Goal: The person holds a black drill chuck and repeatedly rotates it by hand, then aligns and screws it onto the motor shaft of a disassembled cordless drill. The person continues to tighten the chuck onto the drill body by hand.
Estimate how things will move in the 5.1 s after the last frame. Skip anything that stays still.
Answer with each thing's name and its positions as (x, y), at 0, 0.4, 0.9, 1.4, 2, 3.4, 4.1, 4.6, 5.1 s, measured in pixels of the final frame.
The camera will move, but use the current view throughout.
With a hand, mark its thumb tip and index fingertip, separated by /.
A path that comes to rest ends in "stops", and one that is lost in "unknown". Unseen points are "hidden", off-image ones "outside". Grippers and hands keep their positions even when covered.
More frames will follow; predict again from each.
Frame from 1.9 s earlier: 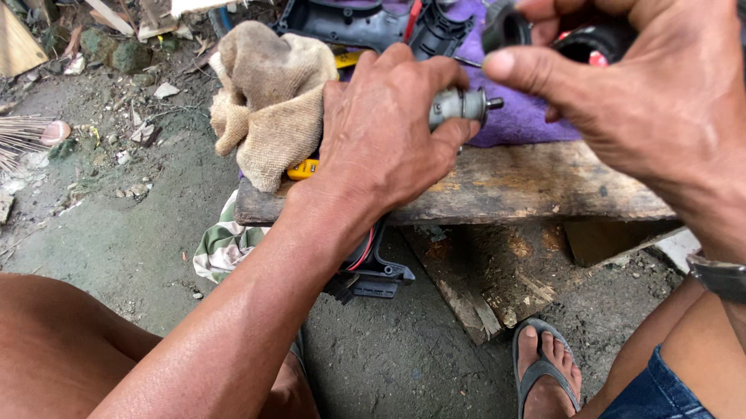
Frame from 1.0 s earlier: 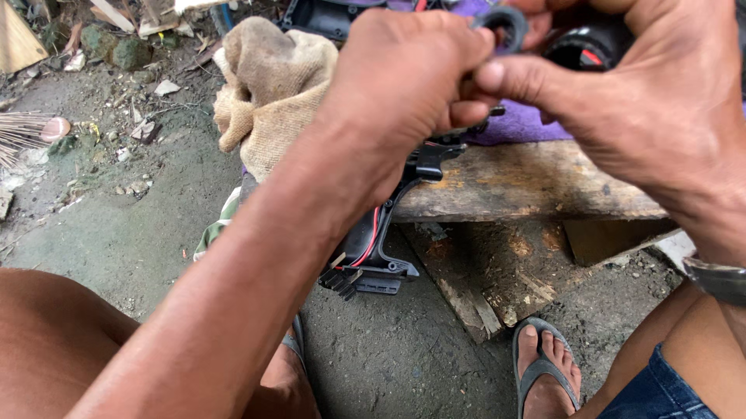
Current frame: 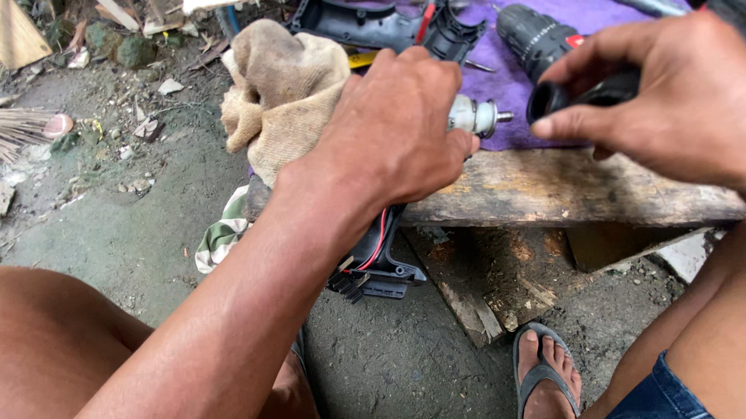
black drill chuck collar: (612, 90) (557, 112) (547, 114) (608, 78) (608, 75) (666, 47) (663, 53) (634, 54) (637, 55)
small black plastic ring: (545, 104) (503, 115) (500, 117) (534, 77) (556, 28) hidden hidden hidden hidden
opened drill body with motor: (380, 227) (379, 224) (373, 226) (370, 227) (378, 261) hidden hidden hidden hidden
left hand: (461, 135)/(432, 99) (458, 129)/(455, 89) (456, 125)/(448, 94) (449, 129)/(443, 101) (539, 20)/(539, 4) (605, 3)/(576, 59) (565, 38)/(550, 67) (573, 25)/(540, 52) (601, 22)/(589, 53)
right hand: (549, 125)/(561, 89) (497, 141)/(498, 108) (491, 140)/(493, 109) (535, 100)/(529, 57) (595, 1)/(553, 32) outside outside (610, 3)/(582, 13) (578, 15)/(562, 28)

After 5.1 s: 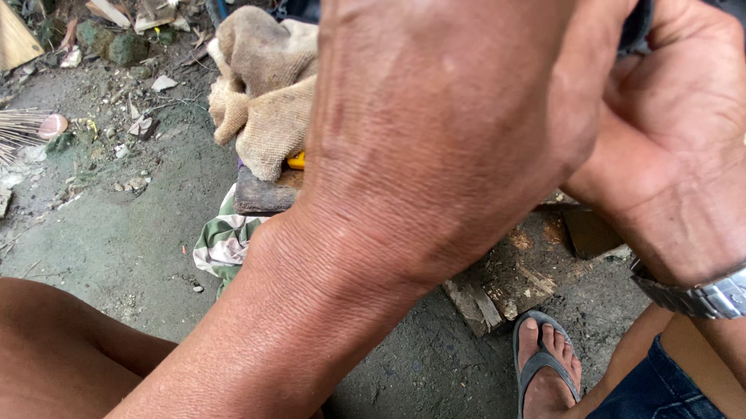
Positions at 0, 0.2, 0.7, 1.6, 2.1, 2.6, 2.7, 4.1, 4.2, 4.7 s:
black drill chuck collar: (636, 26) (630, 27) (634, 33) hidden hidden hidden (550, 82) (526, 43) stops
left hand: outside/(586, 24) (587, 5)/(580, 22) (588, 3)/(568, 37) (541, 34)/(557, 16) (544, 30)/(540, 29) (520, 55)/(521, 44) (511, 63)/(515, 42) (447, 22)/(460, 47) outside/(481, 26) (477, 56)/(478, 95)
right hand: outside/(557, 2) outside/(558, 2) outside/(577, 5) (552, 29)/(552, 34) (520, 52)/(523, 47) (513, 36)/(501, 20) (516, 29)/(493, 11) outside outside outside/(526, 9)

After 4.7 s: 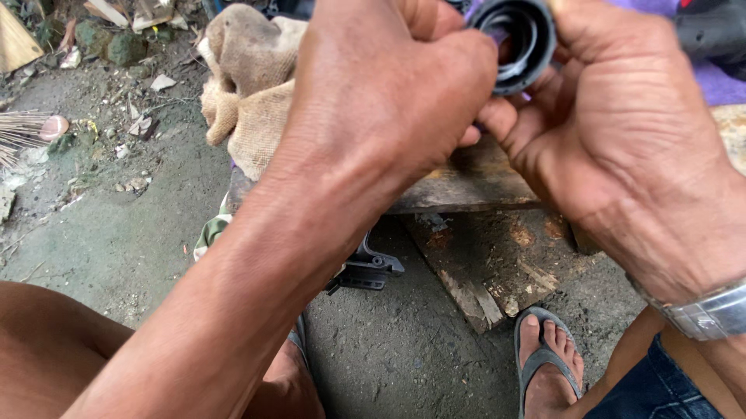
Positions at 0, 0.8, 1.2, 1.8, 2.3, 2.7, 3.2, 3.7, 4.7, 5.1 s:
black drill chuck collar: (513, 44) (492, 34) (487, 34) (480, 34) (472, 33) (477, 32) (477, 39) (469, 33) (486, 38) (500, 15)
left hand: (463, 60)/(465, 97) (447, 28)/(442, 27) (486, 15)/(468, 19) (430, 74)/(451, 63) outside/(418, 44) (435, 9)/(437, 48) (438, 16)/(441, 61) (437, 73)/(436, 84) (475, 31)/(448, 55) (475, 6)/(461, 48)
right hand: outside/(510, 12) (520, 10)/(492, 20) (512, 23)/(468, 27) (491, 41)/(478, 65) outside/(489, 14) outside/(472, 13) (497, 27)/(494, 41) (478, 55)/(488, 77) (476, 68)/(459, 67) (473, 29)/(447, 38)

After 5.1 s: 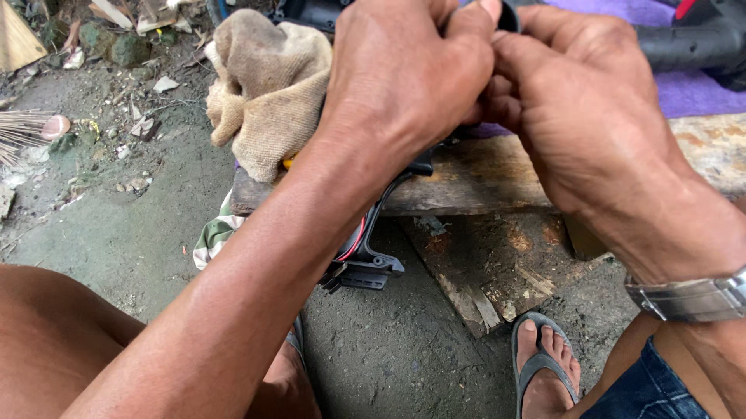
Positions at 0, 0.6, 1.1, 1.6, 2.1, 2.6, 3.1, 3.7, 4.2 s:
black drill chuck collar: (504, 16) (489, 9) (470, 14) (460, 9) (460, 7) (424, 25) (445, 26) (467, 27) hidden
left hand: (479, 7)/(464, 48) (476, 12)/(463, 16) outside/(473, 5) outside outside (472, 34)/(477, 41) (468, 17)/(488, 42) outside/(455, 12) unknown
right hand: (477, 29)/(450, 38) (495, 9)/(459, 1) outside/(473, 14) outside/(481, 9) outside/(481, 14) (471, 21)/(477, 25) (468, 25)/(476, 24) outside/(496, 17) (527, 1)/outside

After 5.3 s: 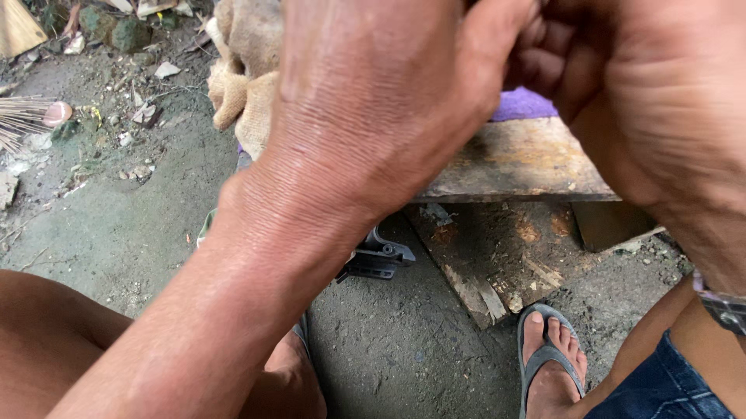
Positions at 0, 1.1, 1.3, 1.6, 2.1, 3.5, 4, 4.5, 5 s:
black drill chuck collar: hidden (478, 10) (484, 9) outside outside (519, 44) (617, 8) (566, 64) (549, 72)
opened drill body with motor: (375, 253) (375, 253) (375, 253) (375, 253) (375, 253) (375, 253) (375, 253) (394, 144) (389, 130)
left hand: outside/(498, 5) (471, 16)/(444, 42) outside outside outside (509, 35)/(516, 45) (351, 77)/(330, 125) (385, 137)/(349, 173) (408, 148)/(370, 185)
right hand: outside/(516, 11) (480, 3)/(450, 12) outside outside outside/(511, 1) outside outside (613, 5)/(546, 45) (588, 14)/(540, 54)

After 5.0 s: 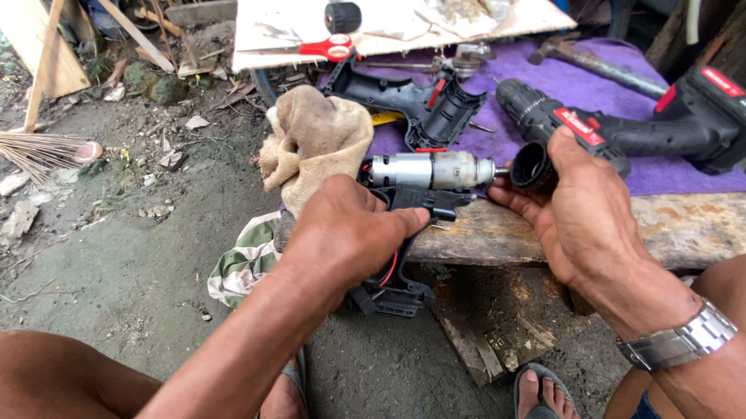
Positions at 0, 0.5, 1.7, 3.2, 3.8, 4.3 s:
black drill chuck collar: (534, 168) (525, 164) (535, 154) (530, 148) (531, 144) (533, 132)
opened drill body with motor: (408, 209) (414, 213) (415, 204) (439, 202) (429, 210) (435, 214)
left hand: (420, 220)/(386, 248) (401, 180)/(407, 197) (422, 170)/(430, 205) (455, 186)/(449, 167) (446, 146)/(453, 156) (448, 156)/(451, 158)
right hand: (563, 131)/(527, 152) (556, 124)/(521, 146) (559, 119)/(531, 125) (548, 119)/(521, 122) (549, 114)/(522, 117) (558, 108)/(531, 102)

